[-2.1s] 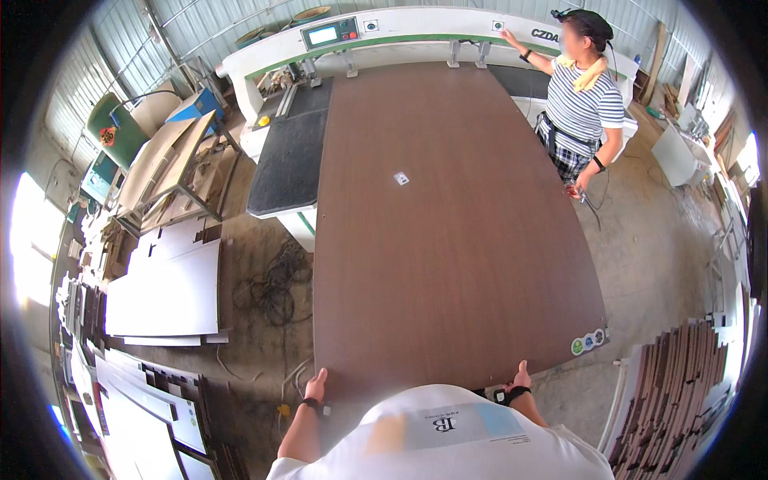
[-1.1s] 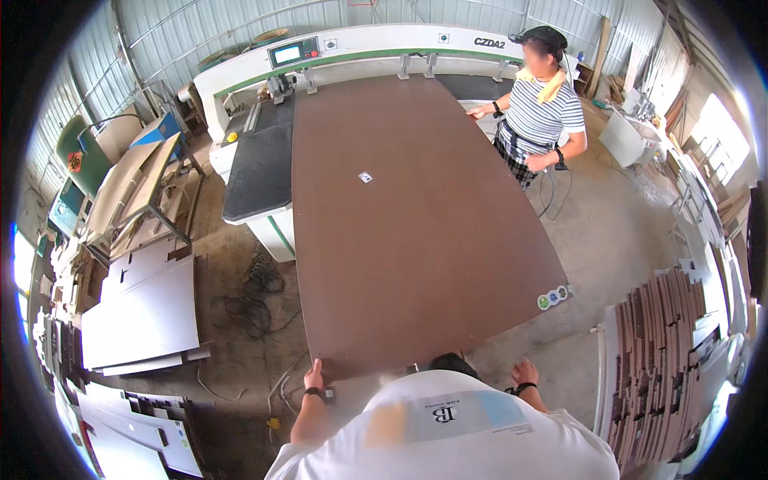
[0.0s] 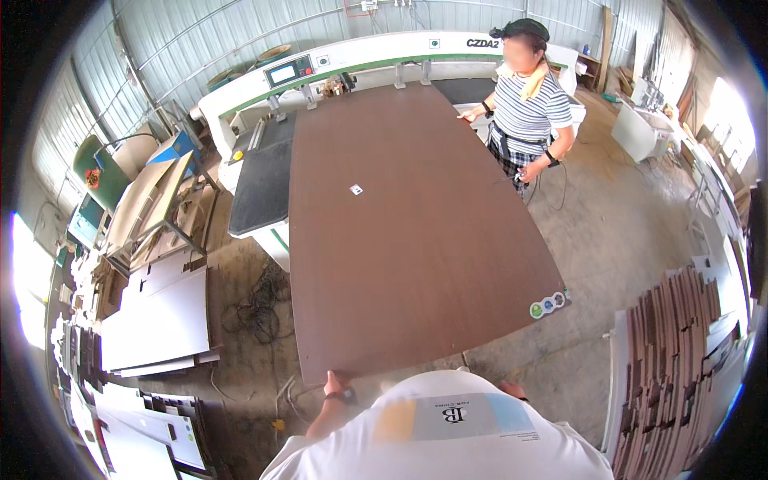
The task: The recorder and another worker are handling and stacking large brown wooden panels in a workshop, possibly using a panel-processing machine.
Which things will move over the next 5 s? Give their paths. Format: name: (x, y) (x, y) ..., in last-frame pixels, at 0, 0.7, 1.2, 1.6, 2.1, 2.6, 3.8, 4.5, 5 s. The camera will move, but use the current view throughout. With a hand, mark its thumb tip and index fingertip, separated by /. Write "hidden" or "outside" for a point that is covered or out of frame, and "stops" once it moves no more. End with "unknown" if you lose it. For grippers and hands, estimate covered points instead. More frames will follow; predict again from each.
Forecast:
left hand: (328, 367)/(340, 369) (344, 366)/(344, 361) (341, 349)/(350, 350) (340, 348)/(350, 349) (329, 362)/(341, 360) (329, 367)/(341, 368) (337, 368)/(344, 373) (346, 375)/(350, 377) (351, 372)/(354, 374)
right hand: (500, 386)/(503, 384) (501, 380)/(496, 387) (502, 391)/(501, 396) (500, 391)/(498, 396) (502, 385)/(499, 390) (501, 381)/(499, 387) (555, 246)/(565, 223) (488, 336)/(491, 325) (506, 382)/(509, 376)

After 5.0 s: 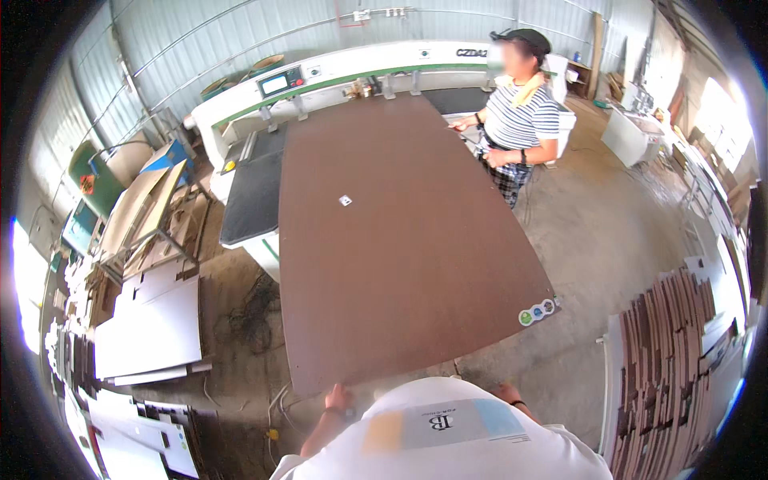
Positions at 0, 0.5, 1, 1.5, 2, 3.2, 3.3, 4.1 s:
left hand: (340, 382)/(343, 384) (344, 386)/(344, 384) (335, 383)/(343, 389) (339, 379)/(346, 384) (339, 379)/(347, 385) (340, 380)/(352, 377) (341, 382)/(354, 378) (366, 374)/(373, 374)
right hand: (494, 389)/(497, 383) (541, 250)/(553, 232) (489, 398)/(491, 399) (483, 386)/(484, 387) (484, 393)/(484, 393) (542, 327)/(546, 326) (545, 317)/(550, 317) (538, 291)/(545, 299)

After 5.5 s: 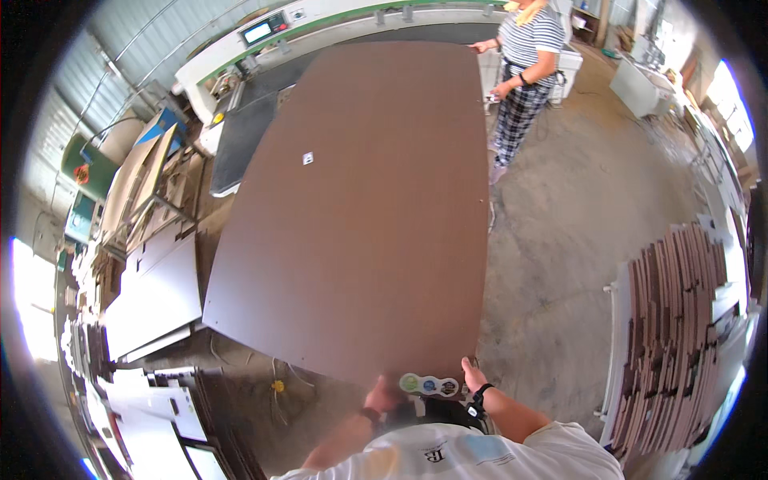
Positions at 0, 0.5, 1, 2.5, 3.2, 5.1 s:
large brown wooden panel: (374, 192) (354, 209) (324, 218) (364, 116) (370, 100) (378, 89)
left hand: (389, 379)/(400, 378) (362, 403)/(365, 407) (292, 390)/(298, 395) (285, 239)/(298, 246) (303, 205)/(312, 209) (321, 174)/(320, 183)
right hand: (466, 357)/(464, 370) (403, 393)/(402, 396) (379, 348)/(382, 354) (391, 178)/(389, 187) (436, 128)/(431, 137) (441, 130)/(441, 142)

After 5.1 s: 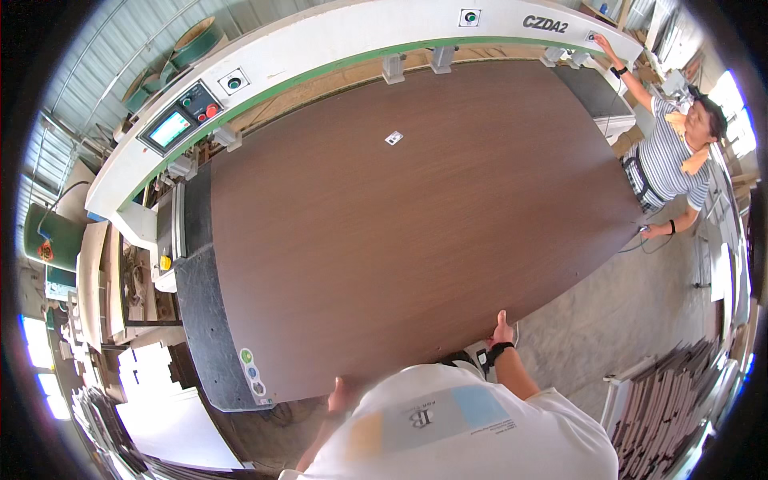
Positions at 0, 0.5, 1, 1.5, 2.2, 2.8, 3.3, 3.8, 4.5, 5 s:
large brown wooden panel: (406, 214) (405, 213) (401, 210) (415, 205) (436, 204) (459, 202) stops
left hand: (345, 380)/(343, 379) (343, 370)/(352, 378) (342, 366)/(353, 367) (351, 368)/(344, 366) (332, 355)/(346, 356) (351, 353)/(359, 361) (409, 390)/(408, 384) (471, 425)/(468, 416) (465, 410)/(460, 405) (489, 393)/(484, 393)
right hand: (500, 309)/(495, 316) (502, 303)/(495, 310) (501, 301)/(494, 309) (496, 305)/(491, 313) (492, 318)/(491, 321) (469, 454)/(468, 453) (485, 473)/(480, 472) outside (506, 473)/(506, 473) (542, 450)/(539, 449)

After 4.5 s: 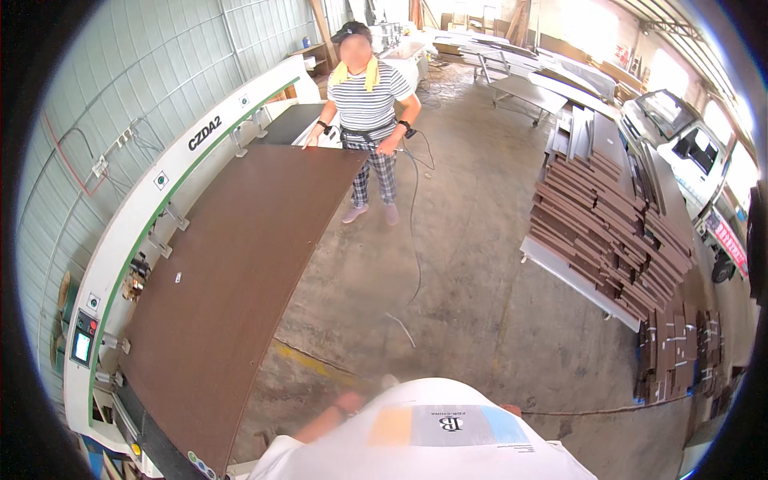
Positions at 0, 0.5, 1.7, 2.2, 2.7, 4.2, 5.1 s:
left hand: (364, 399)/(361, 399) (362, 370)/(360, 374) (397, 381)/(395, 385) (390, 400)/(388, 401) (373, 379)/(372, 384) stops
right hand: (494, 409)/(498, 409) (479, 363)/(481, 365) (487, 309)/(489, 312) (458, 308)/(459, 312) (472, 324)/(472, 327) (465, 316)/(466, 319) (469, 332)/(474, 334)

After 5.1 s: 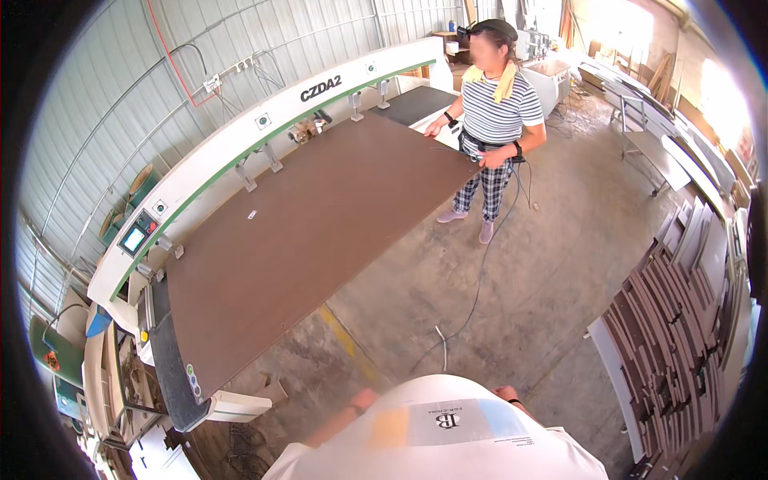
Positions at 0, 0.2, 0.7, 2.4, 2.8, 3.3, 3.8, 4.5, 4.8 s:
left hand: (378, 395)/(377, 397) (378, 398)/(377, 398) (390, 399)/(387, 401) (387, 319)/(387, 323) (375, 321)/(375, 322) (411, 303)/(412, 305) (411, 287)/(413, 293) (415, 300)/(415, 304) (419, 285)/(419, 285)
right hand: (490, 389)/(495, 392) (493, 383)/(494, 388) (502, 385)/(504, 389) (506, 362)/(502, 356) (483, 211)/(483, 213) (437, 171)/(436, 172) (434, 228)/(433, 232) (447, 215)/(448, 219) (427, 169)/(424, 172)

